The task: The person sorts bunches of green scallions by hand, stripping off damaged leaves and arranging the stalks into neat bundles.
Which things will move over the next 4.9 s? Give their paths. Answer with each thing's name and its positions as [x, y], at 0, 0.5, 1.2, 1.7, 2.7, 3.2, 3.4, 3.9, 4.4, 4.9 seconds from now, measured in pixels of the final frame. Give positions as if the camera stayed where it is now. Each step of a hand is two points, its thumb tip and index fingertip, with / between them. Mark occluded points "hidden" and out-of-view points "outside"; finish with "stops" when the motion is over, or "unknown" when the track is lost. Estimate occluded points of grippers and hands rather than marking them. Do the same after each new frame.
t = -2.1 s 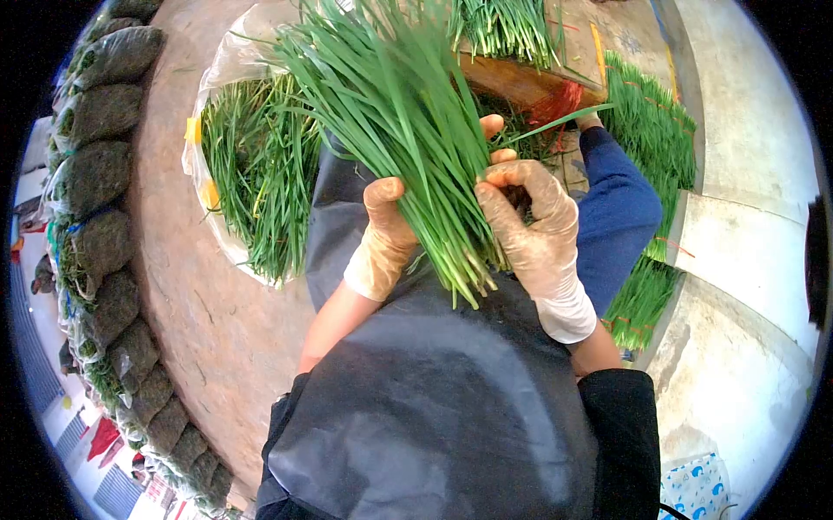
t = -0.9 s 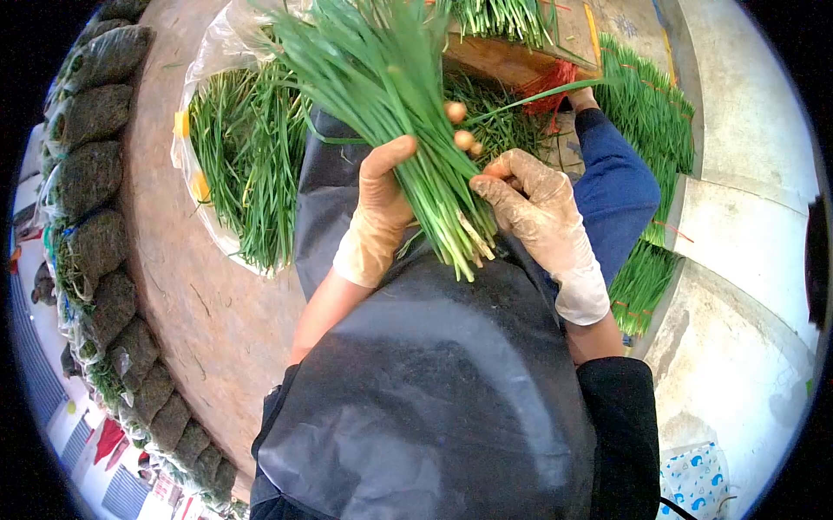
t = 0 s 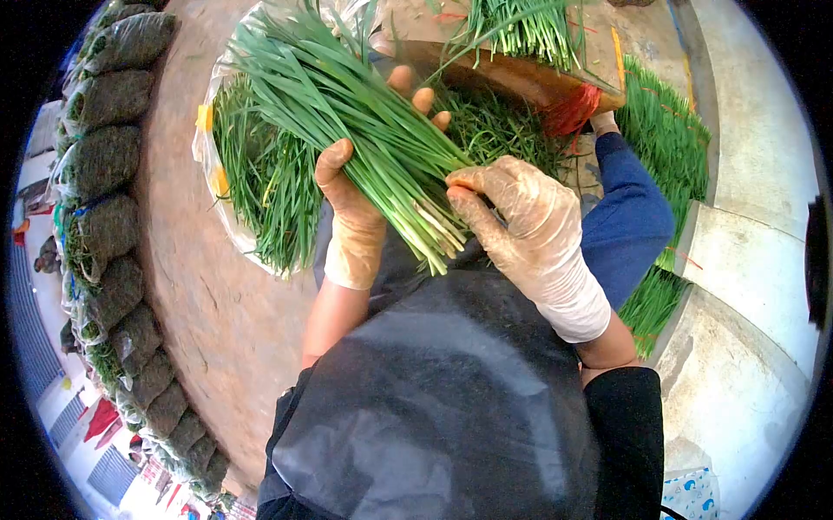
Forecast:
bunch of green scallions: [361, 133] [358, 134] [379, 136] [368, 135] [359, 137] [382, 146] [386, 142] [404, 149] [399, 149] [351, 135]
left hand: [339, 142]/[377, 71] [351, 162]/[391, 75] [376, 159]/[418, 93] [379, 133]/[399, 109] [341, 154]/[386, 87] [355, 162]/[422, 94] [374, 170]/[438, 92] [391, 176]/[448, 93] [387, 166]/[440, 90] [352, 132]/[369, 102]
right hand: [461, 198]/[466, 173] [450, 194]/[464, 174] [470, 180]/[474, 176] [508, 201]/[521, 191] [464, 183]/[470, 178] [458, 187]/[465, 170] [443, 219]/[433, 197] [489, 176]/[503, 148] [466, 207]/[466, 183] [517, 206]/[517, 176]

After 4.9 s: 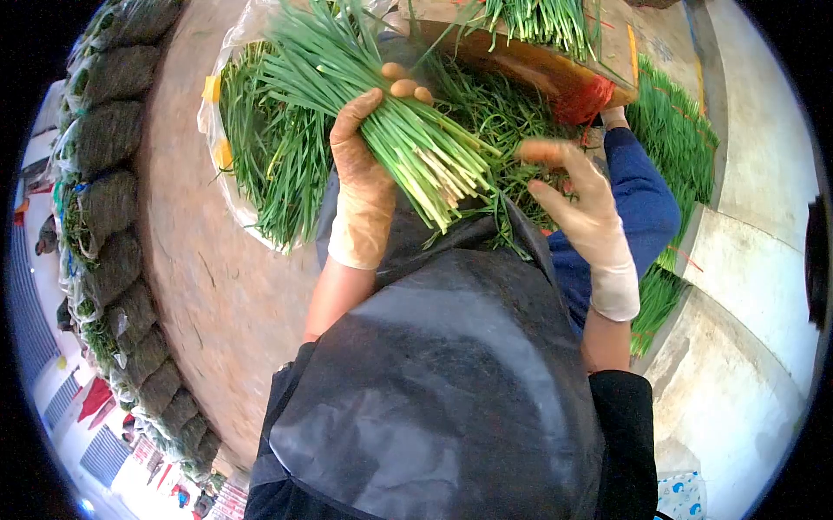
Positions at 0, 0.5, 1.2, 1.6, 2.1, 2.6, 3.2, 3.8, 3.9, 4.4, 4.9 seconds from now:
bunch of green scallions: [368, 101] [370, 98] [351, 103] [353, 89] [377, 96] [392, 99] [321, 104] [334, 114] [339, 112] [347, 104] [367, 112]
left hand: [370, 98]/[388, 70] [390, 93]/[406, 79] [362, 99]/[379, 81] [394, 85]/[402, 74] [412, 100]/[423, 77] [431, 120]/[447, 84] [328, 98]/[341, 61] [323, 128]/[338, 47] [326, 125]/[345, 45] [358, 106]/[361, 48] [388, 104]/[385, 59]
right hand: [533, 183]/[535, 154] [480, 168]/[491, 162] [514, 142]/[518, 137] [436, 169]/[447, 146] [457, 155]/[468, 146] [452, 104]/[473, 93] [636, 137]/[625, 127] [454, 173]/[451, 152] [457, 169]/[449, 151] [448, 177]/[444, 151] [470, 168]/[481, 162]

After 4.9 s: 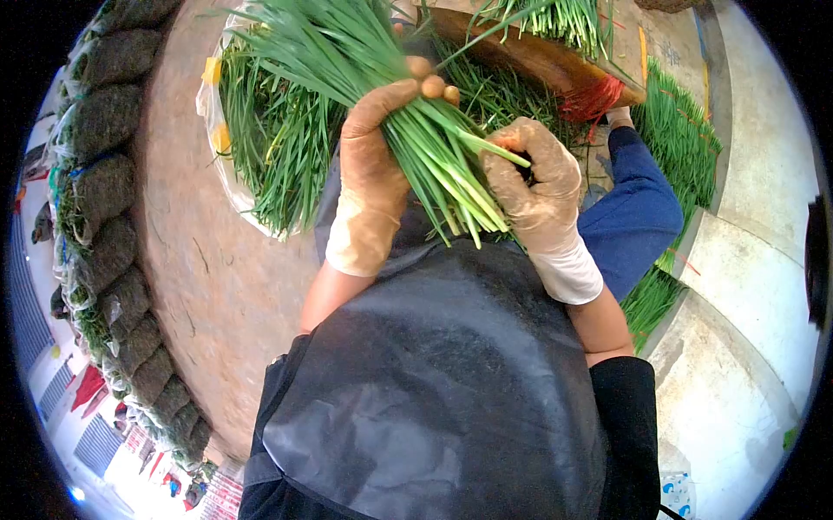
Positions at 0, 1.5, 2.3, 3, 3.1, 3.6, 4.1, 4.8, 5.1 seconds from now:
bunch of green scallions: [380, 94] [342, 86] [307, 41] [357, 58] [352, 53] [412, 109] [437, 102] [421, 99] [445, 110]
left hand: [403, 87]/[401, 40] [324, 57]/[340, 41] [357, 54]/outside [425, 119]/[440, 99] [412, 113]/[422, 92] [384, 260]/[403, 218] [387, 278]/[400, 241] [400, 270]/[404, 232] [419, 266]/[420, 229]
right hand: [485, 158]/[497, 152] [532, 139]/[541, 124] [420, 173]/[477, 17] [428, 201]/[439, 109] [448, 193]/[481, 116] [623, 73]/[611, 68] [656, 126]/[681, 65] [649, 190]/[662, 153] [593, 199]/[612, 151]

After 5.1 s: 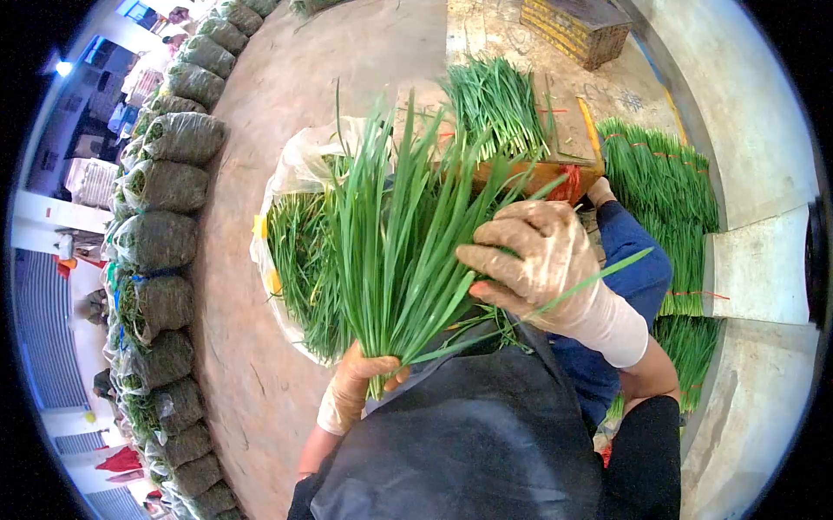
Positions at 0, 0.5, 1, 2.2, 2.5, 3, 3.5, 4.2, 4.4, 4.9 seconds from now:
bunch of green scallions: [401, 257] [416, 263] [431, 271] [420, 278] [417, 286] [413, 200] [446, 132] [518, 96] [515, 101] [512, 105]
left hand: [395, 360]/[404, 339] [418, 363]/[416, 358] [420, 369]/[420, 358] [321, 312]/[339, 284] [320, 316]/[335, 293] [426, 264]/[419, 246] [458, 146]/[460, 142] [490, 138]/[485, 131] [485, 128]/[481, 129] [492, 142]/[487, 128]
right hand: [485, 290]/[471, 255] [488, 259]/[490, 230] [436, 285]/[446, 260] [577, 222]/[575, 195] [522, 263]/[523, 234] [400, 291]/[420, 239] [478, 204]/[493, 148] [517, 84]/[522, 81] [513, 90]/[520, 84] [506, 101]/[514, 84]

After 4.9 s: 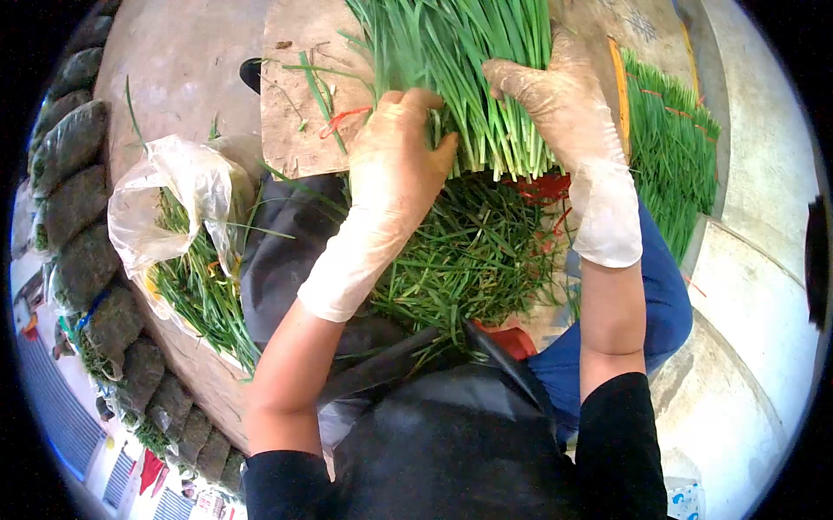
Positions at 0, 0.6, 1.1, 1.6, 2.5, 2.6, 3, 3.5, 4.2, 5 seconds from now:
bunch of green scallions: [501, 71] [489, 85] hidden hidden hidden hidden hidden hidden hidden hidden
large stack of trimmed scallions: [445, 65] [445, 65] [451, 92] [457, 78] [448, 67] [447, 68] [446, 56] [464, 23] [455, 41] [442, 40]
left hand: [443, 135]/[434, 105] [449, 127]/[437, 114] [466, 278]/[472, 268] [397, 139]/[363, 120] [417, 145]/[403, 148] [446, 145]/[417, 146] [417, 117]/[403, 101] [495, 75]/[428, 44] [421, 67]/[385, 56] [422, 95]/[391, 64]
right hand: [489, 65]/[511, 16] [487, 71]/[512, 34] [446, 58]/[461, 29] [496, 52]/[535, 21] [452, 89]/[513, 21] [452, 87]/[512, 20] [442, 87]/[512, 20] [485, 78]/[514, 83] [522, 87]/[542, 83] [481, 75]/[496, 62]

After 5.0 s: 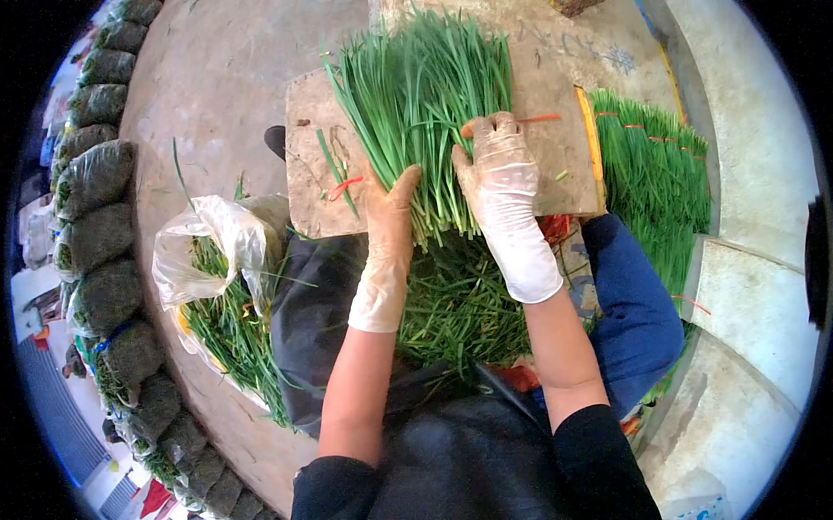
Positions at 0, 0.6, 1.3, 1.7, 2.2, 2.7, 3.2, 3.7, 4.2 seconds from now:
large stack of trimmed scallions: [427, 123] [438, 122] [441, 137] [419, 155] [419, 155] [419, 155] [419, 155] [419, 155] [438, 136]
single scallion stalk: hidden [449, 166] [462, 178] [516, 204] [495, 237] [494, 311] [489, 336] [625, 174] hidden
left hand: [415, 170]/[390, 144] [432, 162]/[387, 131] [424, 169]/[387, 139] [407, 180]/[341, 149] [484, 330]/[478, 313] [478, 382]/[476, 376] [473, 399]/[480, 360] [408, 331]/[403, 299] [404, 169]/[358, 157]
right hand: [460, 149]/[471, 137] [448, 202]/[456, 193] [444, 252]/[454, 265] [487, 297]/[484, 305] [471, 352]/[480, 335] [479, 404]/[466, 396] [487, 429]/[477, 427] [589, 224]/[577, 213] [515, 152]/[553, 156]

